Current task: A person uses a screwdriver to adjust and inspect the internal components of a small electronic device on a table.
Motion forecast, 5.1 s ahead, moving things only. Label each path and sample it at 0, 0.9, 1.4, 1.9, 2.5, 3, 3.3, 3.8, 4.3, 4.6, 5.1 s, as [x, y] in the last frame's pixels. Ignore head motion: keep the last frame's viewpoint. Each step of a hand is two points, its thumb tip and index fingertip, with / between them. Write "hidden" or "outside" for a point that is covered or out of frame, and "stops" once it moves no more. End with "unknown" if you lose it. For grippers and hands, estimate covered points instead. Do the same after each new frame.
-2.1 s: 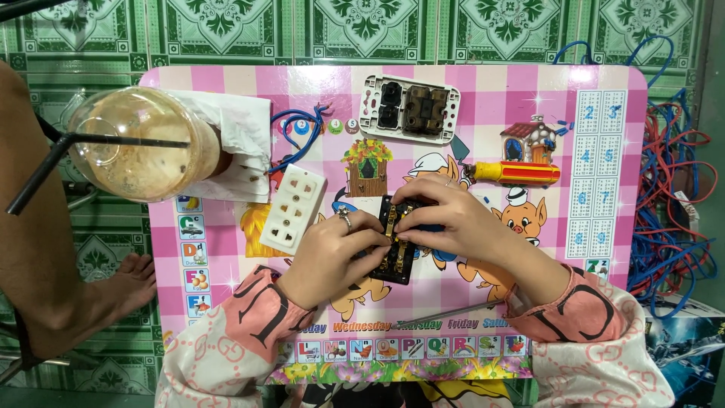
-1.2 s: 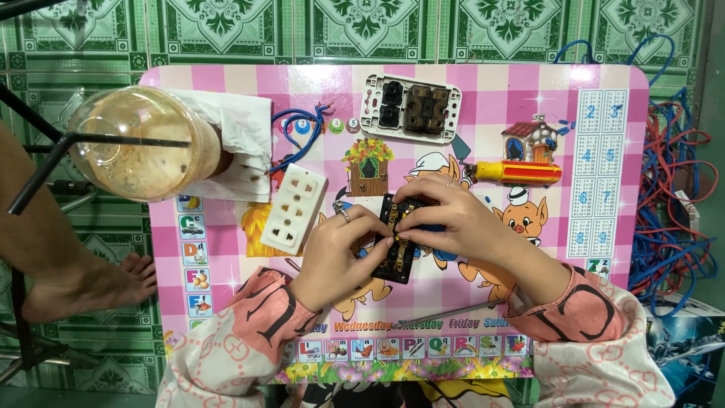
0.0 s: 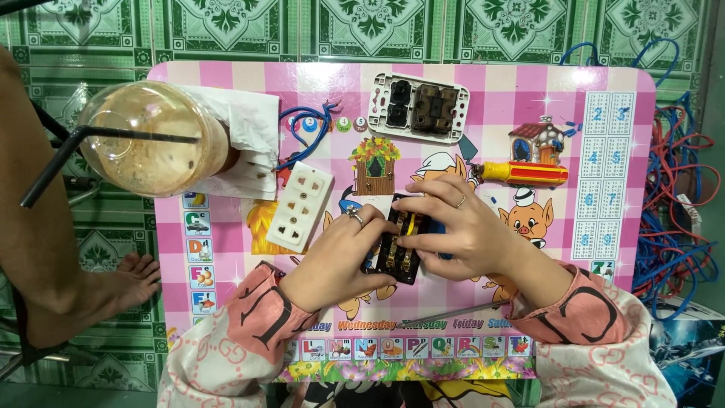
black socket base with brass contacts: [401, 240] [395, 236] [413, 246] [423, 253] [422, 250] [420, 245] [419, 243] stops
clear-handled tester screwdriver with red shaft: hidden [467, 235] [592, 267] [533, 307] [525, 295] [521, 289] [517, 288] [533, 286] [518, 278] [510, 294] [453, 306]
left hand: [389, 287]/[394, 231] [391, 289]/[392, 231] [404, 298]/[408, 250] [410, 304]/[419, 258] [411, 300]/[419, 254] [411, 293]/[416, 245] [408, 292]/[415, 245] [411, 294]/[415, 242] [412, 293]/[416, 244] [412, 292]/[415, 243] [412, 296]/[409, 241]
right hand: [416, 244]/[401, 241] [481, 255]/[504, 225] [623, 275]/[639, 261] [569, 333]/[585, 316] [560, 318]/[573, 298] [559, 312]/[569, 295] [543, 306]/[559, 294] [577, 301]/[580, 293] [553, 285]/[560, 277] [537, 310]/[549, 300] [466, 357]/[481, 351]

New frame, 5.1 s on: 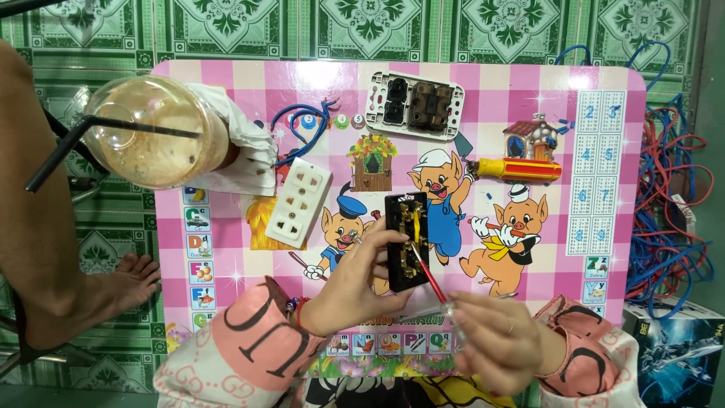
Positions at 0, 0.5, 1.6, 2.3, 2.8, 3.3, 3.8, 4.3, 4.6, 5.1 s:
black socket base with brass contacts: [408, 240] [408, 241] [408, 241] [411, 245] [411, 244] [412, 246] [413, 243] [415, 242] [418, 252] [420, 256]
clear-handled tester screwdriver with red shaft: [445, 304] [450, 306] [519, 249] [488, 235] [491, 235] [482, 239] [498, 224] [460, 207] stops
left hand: [405, 296]/[402, 240] [405, 300]/[397, 233] [397, 297]/[405, 229] [394, 295]/[410, 226] [398, 294]/[412, 230] [399, 294]/[414, 226] [399, 292]/[411, 229] [403, 292]/[416, 241] [404, 305]/[413, 244] [403, 312]/[412, 248]
right hand: [458, 354]/[473, 348] [462, 359]/[466, 342] [527, 263]/[544, 242] [497, 234]/[494, 227] [495, 236]/[497, 228] [476, 236]/[481, 230] [499, 217]/[503, 213] [454, 206]/[464, 168] [452, 208]/[456, 178] [456, 269]/[425, 252]

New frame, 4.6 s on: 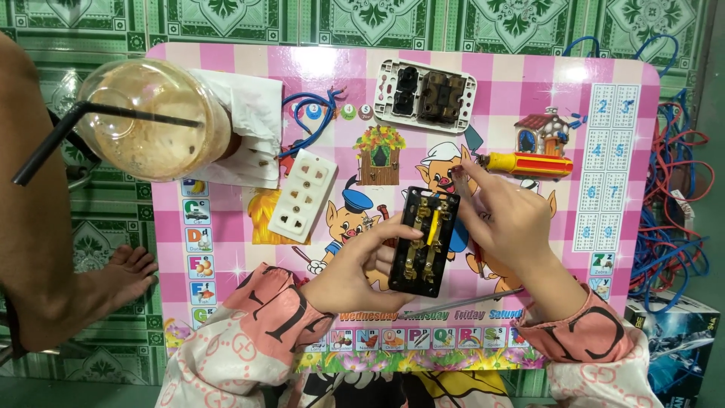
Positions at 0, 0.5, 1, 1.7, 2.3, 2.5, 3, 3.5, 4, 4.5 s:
black socket base with brass contacts: [424, 243] [426, 247] [420, 237] [425, 238] [425, 240] [426, 241] [428, 249] [423, 248] [410, 255] [404, 259]
left hand: [409, 297]/[419, 235] [407, 303]/[418, 238] [410, 283]/[419, 244] [409, 280]/[424, 245] [407, 279]/[427, 247] [408, 284]/[427, 246] [408, 293]/[431, 249] [402, 303]/[416, 252] [416, 267]/[411, 208] [417, 260]/[417, 218]
right hand: [459, 198]/[464, 167] [465, 261]/[432, 243] [463, 260]/[426, 241] [455, 229]/[457, 209] [449, 216]/[453, 215] [451, 216]/[452, 216] [454, 223]/[455, 222] [461, 229]/[451, 222] [429, 239]/[423, 211] [426, 244]/[420, 231]

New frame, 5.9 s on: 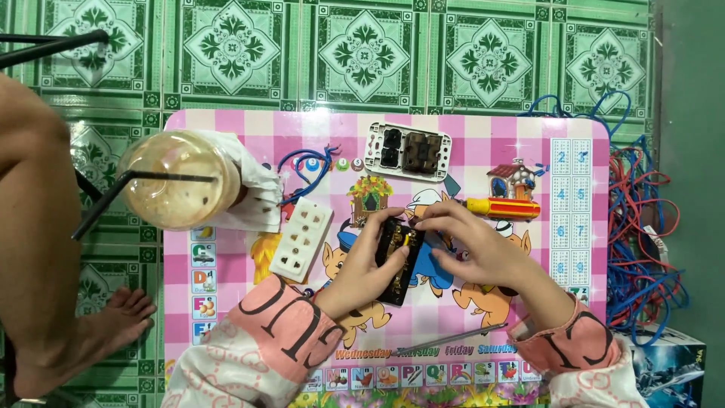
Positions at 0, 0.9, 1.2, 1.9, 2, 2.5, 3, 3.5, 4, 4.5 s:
left hand: [405, 251]/[403, 210] [407, 255]/[409, 208] [408, 256]/[410, 208] [395, 247]/[412, 205] [391, 245]/[412, 205] [393, 243]/[410, 205] [406, 253]/[410, 208] [403, 252]/[411, 209] [407, 254]/[410, 207] [409, 254]/[411, 209]
right hand: [434, 249]/[418, 228] [421, 240]/[413, 236] [423, 237]/[414, 238] [428, 234]/[413, 234] [428, 231]/[412, 231] [428, 228]/[412, 229] [424, 235]/[416, 234] stops

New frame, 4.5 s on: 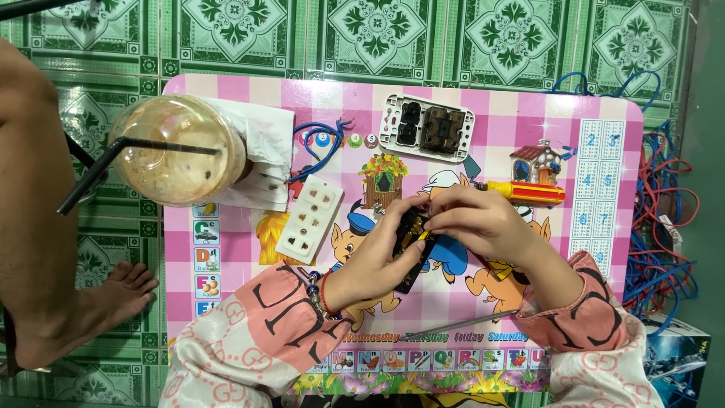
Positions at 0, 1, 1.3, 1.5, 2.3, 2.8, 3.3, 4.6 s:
white three-outlet socket cover: [309, 220] [309, 220] [309, 220] [309, 220] [309, 220] [309, 220] [309, 220] [381, 261]
left hand: [420, 243]/[425, 195] [410, 233]/[409, 196] [414, 239]/[413, 202] [417, 241]/[416, 204] [416, 250]/[418, 207] [415, 247]/[416, 210] [365, 274]/[362, 204] [385, 304]/[381, 223]
right hand: [437, 225]/[429, 227] [420, 262]/[426, 209] [405, 297]/[420, 216] [401, 302]/[419, 220] [408, 305]/[424, 225] [405, 302]/[422, 224] [405, 311]/[401, 233] [443, 242]/[444, 220]

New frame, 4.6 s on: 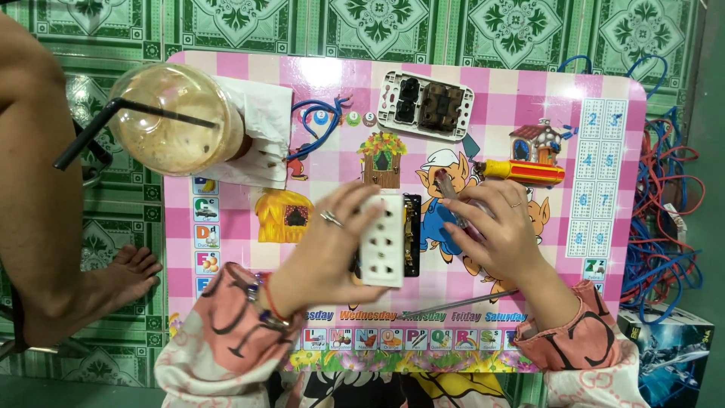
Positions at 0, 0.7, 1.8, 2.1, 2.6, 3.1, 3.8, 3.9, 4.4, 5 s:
white three-outlet socket cover: [382, 238] [406, 241] [333, 214] stops
left hand: [385, 284]/[383, 200] [410, 282]/[418, 203] [341, 262]/[357, 197] [404, 276]/[397, 229] [401, 281]/[395, 232] [403, 280]/[395, 232] [403, 281]/[395, 232] [403, 280]/[395, 232] [404, 281]/[395, 232] [401, 280]/[408, 228]
right hand: [445, 224]/[446, 202] [412, 282]/[420, 213] [437, 229]/[432, 214] [413, 230]/[405, 226] [408, 227]/[406, 230] [409, 225]/[405, 225] [424, 210]/[421, 201] [419, 212]/[420, 201] [410, 203]/[411, 203] [415, 197]/[413, 195]

